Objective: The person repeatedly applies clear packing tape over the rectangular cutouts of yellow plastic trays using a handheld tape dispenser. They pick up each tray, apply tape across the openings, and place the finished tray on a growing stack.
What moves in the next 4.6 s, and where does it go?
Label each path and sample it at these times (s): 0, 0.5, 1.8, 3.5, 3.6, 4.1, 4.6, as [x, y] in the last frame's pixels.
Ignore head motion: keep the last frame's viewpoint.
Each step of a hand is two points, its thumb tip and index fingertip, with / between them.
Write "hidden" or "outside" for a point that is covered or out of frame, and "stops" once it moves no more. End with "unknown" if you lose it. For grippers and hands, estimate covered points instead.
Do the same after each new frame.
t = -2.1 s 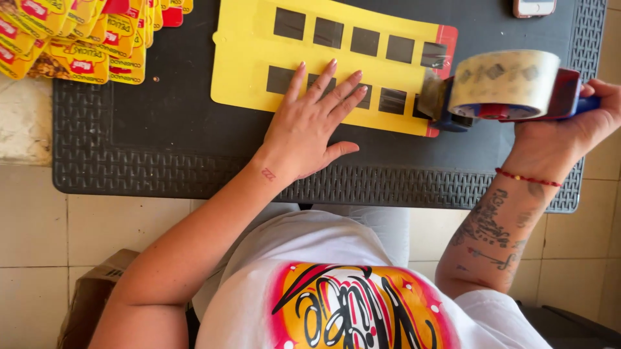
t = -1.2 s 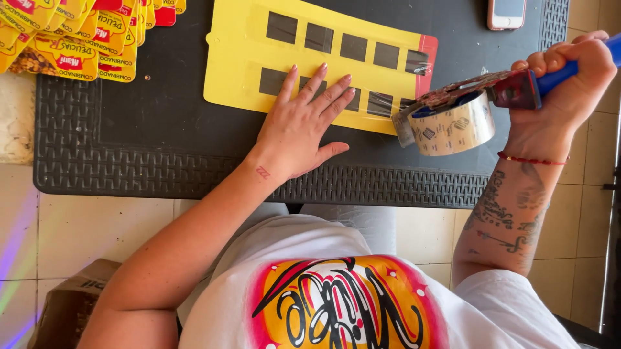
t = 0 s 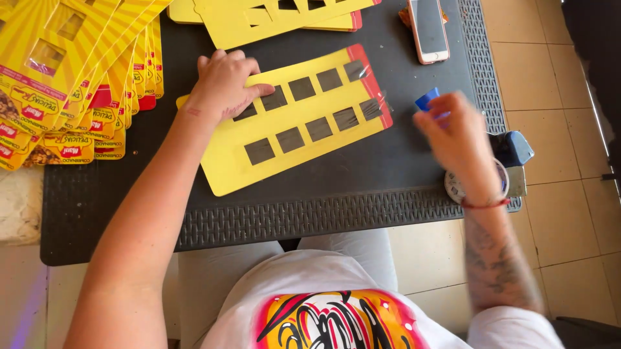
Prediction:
yellow tray with square cutouts: [289, 116] [313, 134] [295, 167] hidden outside outside [19, 78]
yellow tray with square cutouts: [281, 14] [281, 14] [281, 14] [281, 14] [281, 14] outside [301, 94]
left hand: [279, 92]/[252, 79] [241, 111]/[217, 81] [290, 52]/[286, 63] outside outside [43, 86]/[32, 62] [305, 194]/[293, 122]
right hand: [419, 113]/[432, 104] [391, 42]/[394, 35] [323, 54]/[326, 63] [352, 36]/[354, 17] [285, 46]/[298, 11] [333, 6]/outside [286, 174]/[275, 138]

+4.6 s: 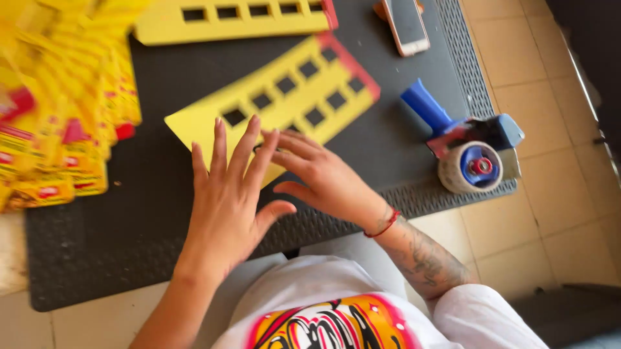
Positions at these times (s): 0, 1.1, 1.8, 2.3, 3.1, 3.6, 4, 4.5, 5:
blue and red tape dispenser with clear tape: [468, 143] [433, 154] [403, 194] [473, 105] [411, 46] [410, 57] [404, 57] stops
yellow tray with square cutouts: [277, 109] [276, 138] stops
left hand: [297, 204]/[275, 133] [338, 222]/[317, 153] [310, 171]/[309, 167] [168, 164]/[160, 165] [204, 122]/[203, 132] [198, 115]/[197, 127] [199, 114]/[195, 126] [200, 118]/[194, 129] [191, 125]/[172, 115]
right hand: [275, 186]/[259, 151] [495, 66]/[473, 81] [459, 102]/[446, 113] [492, 76]/[482, 63] [467, 11]/[449, 11] [458, 23]/[428, 12] [465, 23]/[428, 9] [457, 25]/[434, 21] [459, 25]/[426, 12]

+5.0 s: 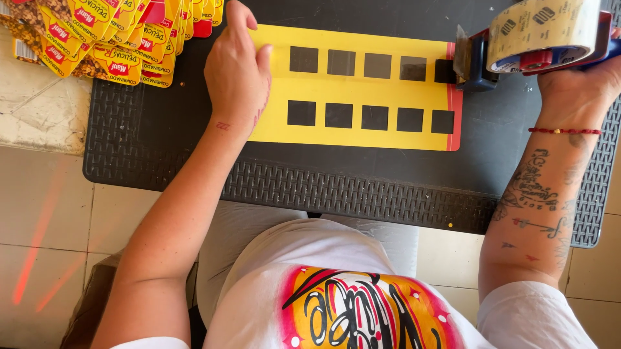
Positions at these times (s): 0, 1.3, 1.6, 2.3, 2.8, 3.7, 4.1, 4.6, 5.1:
blue and red tape dispenser with clear tape: [534, 44] [520, 51] [509, 57] [607, 159] [585, 203] stops
yellow tray with square cutouts: [354, 89] [343, 87] [339, 87] [342, 96] [336, 108] [356, 153] [360, 156] [367, 173] [378, 96]
left hand: [264, 47]/[250, 29] [408, 116]/[417, 55] [407, 118]/[416, 54] [434, 80]/[434, 41] [456, 88]/[449, 73] outside/[384, 4] outside/[366, 41] outside/[369, 10] [440, 44]/outside
right hand: outside outside outside outside [519, 82]/[570, 51] outside/[432, 3] [428, 7]/[432, 38] [405, 41]/[412, 33] outside/[551, 2]

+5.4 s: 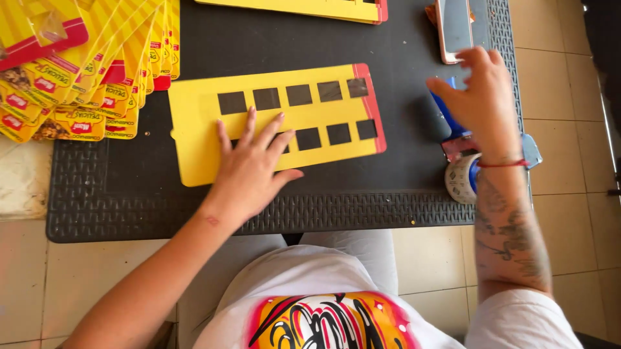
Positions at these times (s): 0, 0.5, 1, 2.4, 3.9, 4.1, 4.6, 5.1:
blue and red tape dispenser with clear tape: [471, 160] [530, 136] [504, 167] [477, 149] [433, 120] [432, 120] [429, 119] [421, 118]
yellow tray with square cutouts: [277, 121] [288, 126] [294, 120] stops
left hand: [306, 174]/[294, 131] [327, 179]/[313, 132] [382, 165]/[380, 130] [244, 158]/[253, 152] [219, 136]/[215, 144] [218, 136]/[211, 140] [221, 141]/[211, 143] [185, 142]/[195, 139]
right hand: [432, 83]/[454, 60] [618, 64]/[610, 35] [544, 87]/[509, 90] [513, 116]/[491, 116] [500, 98]/[489, 105] stops

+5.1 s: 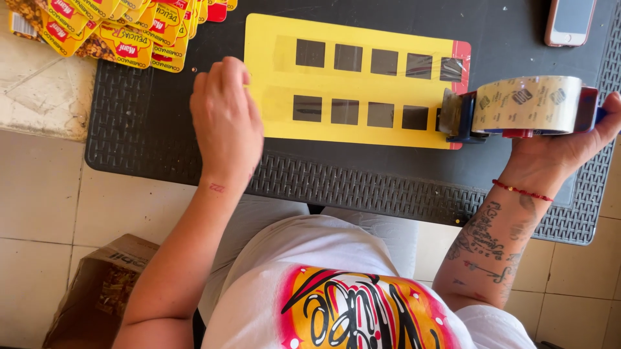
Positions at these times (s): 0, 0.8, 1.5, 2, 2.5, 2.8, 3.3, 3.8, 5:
blue and red tape dispenser with clear tape: [522, 111] [536, 111] [522, 114] [585, 147] [588, 169] stops
yellow tray with square cutouts: [355, 84] [349, 83] [348, 84] [353, 81] [355, 86] [369, 79] [361, 117] [348, 117] outside
left hand: [231, 89]/[244, 87] [357, 171]/[356, 104] [356, 170]/[355, 105] [358, 168]/[357, 102] [352, 75]/[345, 18] [363, 55]/[321, 31] [307, 108]/[244, 101] [278, 131]/[222, 124] outside
right hand: [619, 102]/[595, 103] [619, 95]/[603, 106] [610, 69]/outside outside [553, 94]/[619, 63] [503, 93]/[499, 88] [563, 70]/[539, 94] [494, 90]/[508, 76] [578, 130]/[547, 79]

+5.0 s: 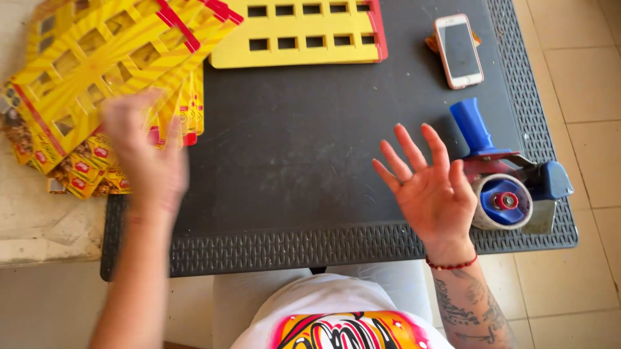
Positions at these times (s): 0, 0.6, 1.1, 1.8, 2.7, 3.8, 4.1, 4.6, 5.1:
blue and red tape dispenser with clear tape: [505, 179] [505, 179] [505, 179] [531, 160] [454, 180] [446, 200] [451, 174] [495, 178] [521, 145]
yellow tray with square cutouts: [296, 27] [296, 27] [303, 28] [332, 128] [310, 167] stops
left hand: [177, 114]/[159, 95] [358, 149]/[345, 165] [291, 60]/[307, 45] [322, 152]/[342, 140] [326, 202]/[375, 173] [352, 178]/[361, 162] [335, 167]/[340, 157] [312, 161]/[319, 157] [271, 144]/[282, 145]
right hand: [456, 161]/[426, 128] [402, 203]/[414, 134] [490, 142]/[509, 120] [558, 122]/[560, 103] [454, 137]/[441, 117] [467, 157]/[462, 143] [477, 146]/[474, 137] [510, 147]/[508, 142] [559, 119]/[561, 114]

